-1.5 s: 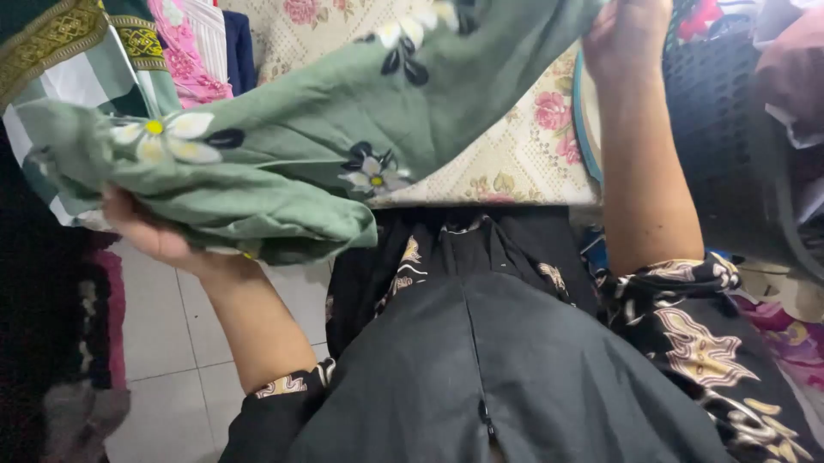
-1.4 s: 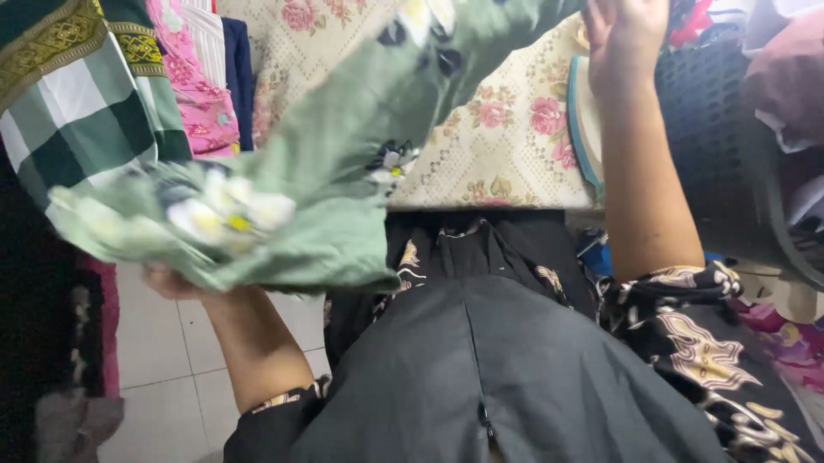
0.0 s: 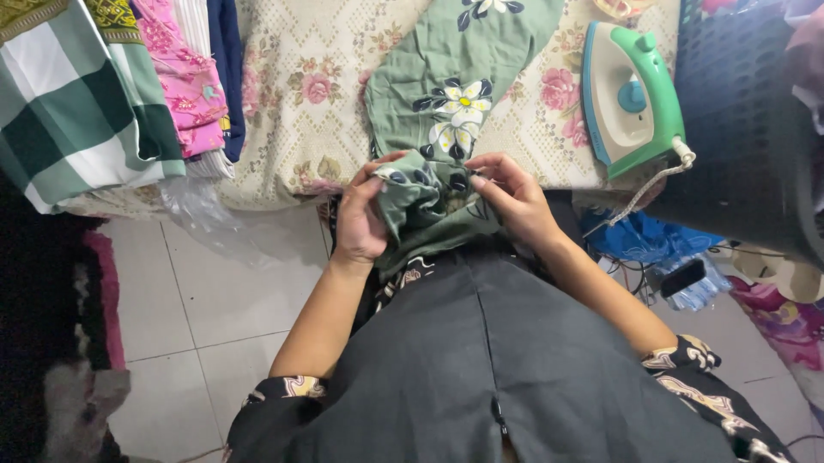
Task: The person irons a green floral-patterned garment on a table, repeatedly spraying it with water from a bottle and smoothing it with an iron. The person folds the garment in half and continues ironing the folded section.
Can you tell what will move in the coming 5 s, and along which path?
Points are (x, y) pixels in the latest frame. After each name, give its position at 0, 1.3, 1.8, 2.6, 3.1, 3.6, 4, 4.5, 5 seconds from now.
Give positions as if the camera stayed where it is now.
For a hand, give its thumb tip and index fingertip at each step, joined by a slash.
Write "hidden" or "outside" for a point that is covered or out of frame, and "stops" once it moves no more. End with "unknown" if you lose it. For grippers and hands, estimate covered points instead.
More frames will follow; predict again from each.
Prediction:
green floral garment: (438, 129) (438, 98) (486, 112) (447, 105) (445, 123) (454, 131) (453, 120) (450, 102) (489, 111)
left hand: (380, 177)/(384, 170) (361, 131)/(337, 122) outside (366, 223)/(367, 201) (366, 177)/(354, 157) (385, 214)/(391, 190) (363, 83)/(360, 60) (474, 173)/(483, 153) (450, 221)/(455, 210)
right hand: (472, 183)/(470, 164) (435, 192)/(440, 149) unknown

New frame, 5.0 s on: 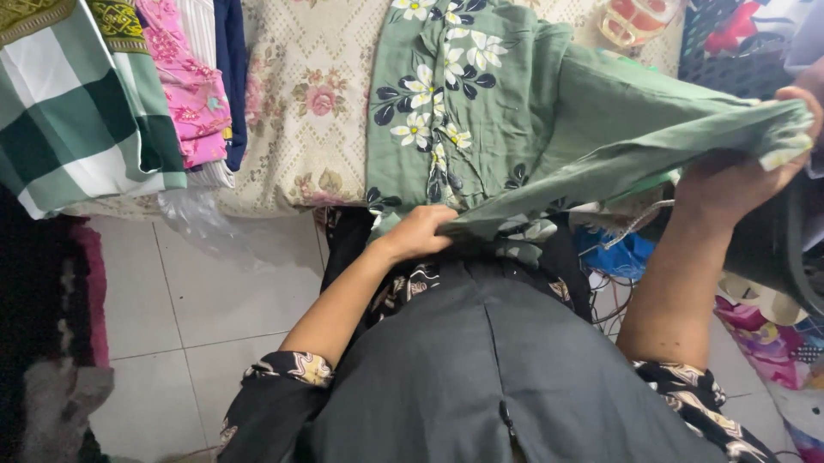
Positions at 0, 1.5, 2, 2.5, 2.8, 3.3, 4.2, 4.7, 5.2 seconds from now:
green floral garment: (496, 135) (411, 114) (437, 57) (459, 6) (431, 105) (420, 120) (420, 122) (415, 129) (415, 128)
left hand: (451, 239)/(456, 228) (353, 116)/(353, 86) unknown

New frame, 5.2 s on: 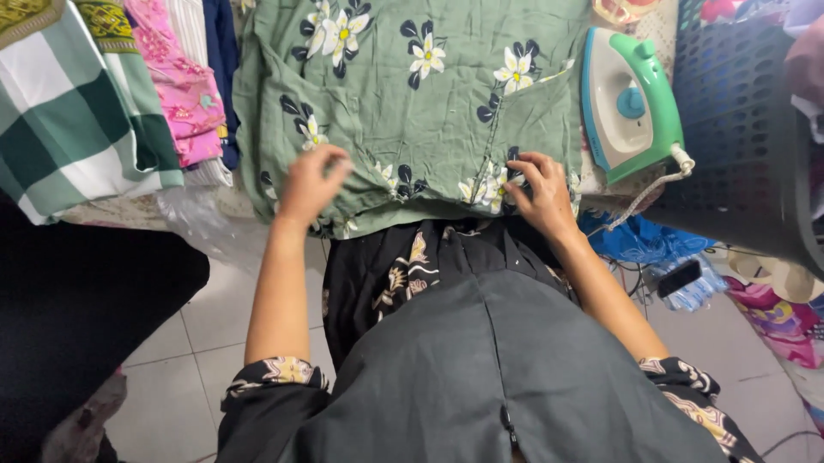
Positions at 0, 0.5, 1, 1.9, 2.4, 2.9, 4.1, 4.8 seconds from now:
green floral garment: (412, 113) (412, 111) (409, 107) (441, 122) (440, 120) (435, 134) stops
green and white iron: (631, 104) (631, 104) (638, 104) (658, 109) stops
left hand: (349, 164)/(346, 154) (264, 139)/(253, 127) (281, 187)/(261, 183) (304, 214)/(294, 204) (301, 124)/(293, 127) (290, 199)/(271, 196) (324, 232)/(311, 237) (282, 222)/(271, 231)
right hand: (505, 183)/(509, 162) (545, 168)/(539, 158) (666, 110)/(664, 66) (607, 183)/(608, 153) (545, 196)/(549, 172) (505, 229)/(501, 211) (587, 219)/(597, 219) (579, 221)/(590, 231)

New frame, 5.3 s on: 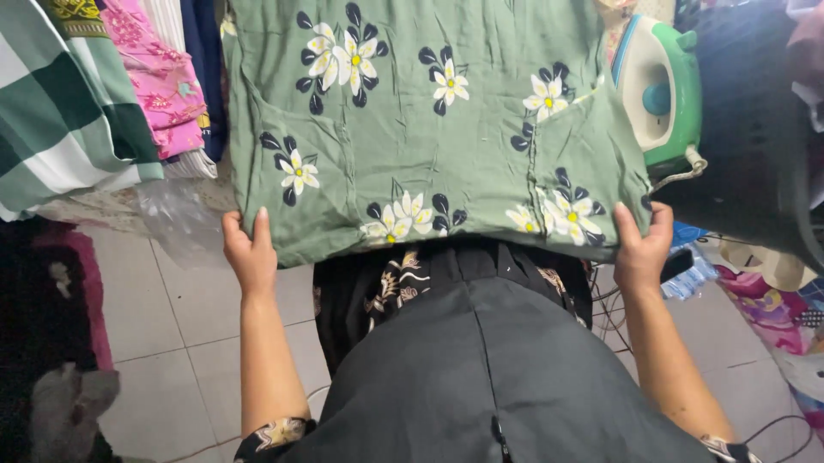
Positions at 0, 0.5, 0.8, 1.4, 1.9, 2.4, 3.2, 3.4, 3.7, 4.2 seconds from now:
green floral garment: (425, 122) (416, 95) (413, 89) (417, 84) (413, 68) stops
clear spray bottle with pink and white nozzle: (615, 6) (615, 6) (615, 6) (615, 6) (615, 6) outside (489, 116) (543, 144) (528, 200) (560, 213)
left hand: (262, 210)/(249, 216) (282, 145)/(262, 123) (354, 75)/(343, 36) outside (370, 52)/(358, 1) (402, 97)/(394, 50) (410, 110)/(391, 59) (409, 110)/(391, 61) (390, 128)/(371, 81) (379, 128)/(359, 85)
right hand: (621, 203)/(642, 204) (541, 164)/(568, 130) (467, 80)/(481, 39) outside outside outside (439, 29)/(463, 23) (499, 71)/(525, 71) (460, 143)/(458, 137) (506, 152)/(521, 132)

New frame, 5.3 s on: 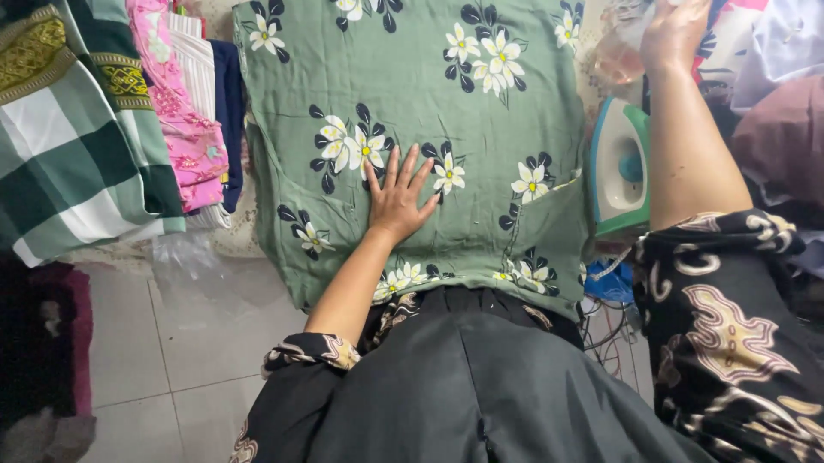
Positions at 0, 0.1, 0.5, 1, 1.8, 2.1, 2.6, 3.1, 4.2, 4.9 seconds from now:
green floral garment: (418, 148) (418, 148) (418, 148) (427, 163) (427, 164) (425, 163) (420, 159) stops
green and white iron: (623, 167) (623, 167) (623, 167) (623, 167) (623, 167) (623, 167) (633, 168) (501, 173) (379, 165) (516, 117)
clear spray bottle with pink and white nozzle: (624, 51) (625, 54) (626, 68) stops
left hand: (439, 196)/(433, 158) (440, 197)/(435, 159) (437, 195)/(427, 156) (299, 235)/(258, 221) (274, 226)/(253, 229) (282, 245)/(280, 254) (269, 228)/(255, 226) (276, 184)/(263, 192) (259, 175)/(259, 174) (256, 173)/(255, 175)

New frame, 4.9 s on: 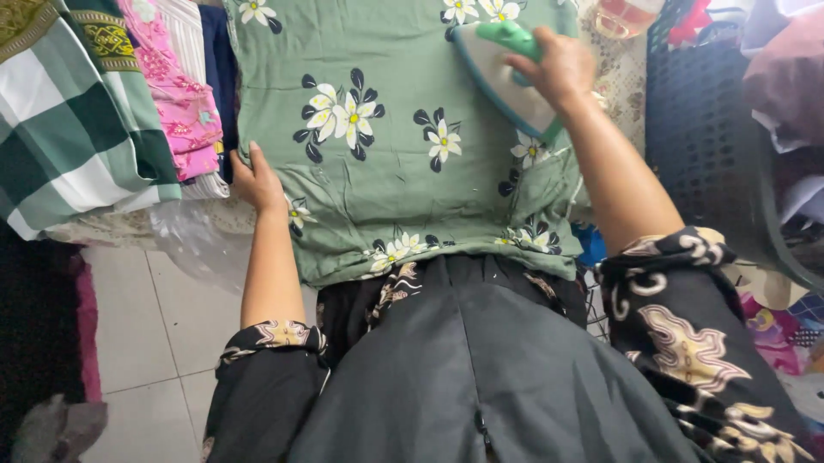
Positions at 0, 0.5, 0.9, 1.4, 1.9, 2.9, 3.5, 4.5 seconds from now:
green and white iron: (512, 77) (484, 104) (398, 118) (527, 58) (513, 59) (625, 130) (627, 126) (633, 113)
left hand: (248, 144)/(247, 147) (259, 141)/(250, 142) (252, 142)/(246, 146) (304, 141)/(257, 112) (392, 125)/(380, 91) (391, 125)/(380, 91) (389, 127)/(377, 96) (269, 156)/(234, 142)
right hand: (498, 59)/(533, 48) (474, 95)/(501, 75) (377, 109)/(409, 87) (517, 31)/(549, 22) (497, 29)/(538, 31) (643, 111)/(666, 97) (640, 111)/(671, 78) (550, 138)/(585, 124)

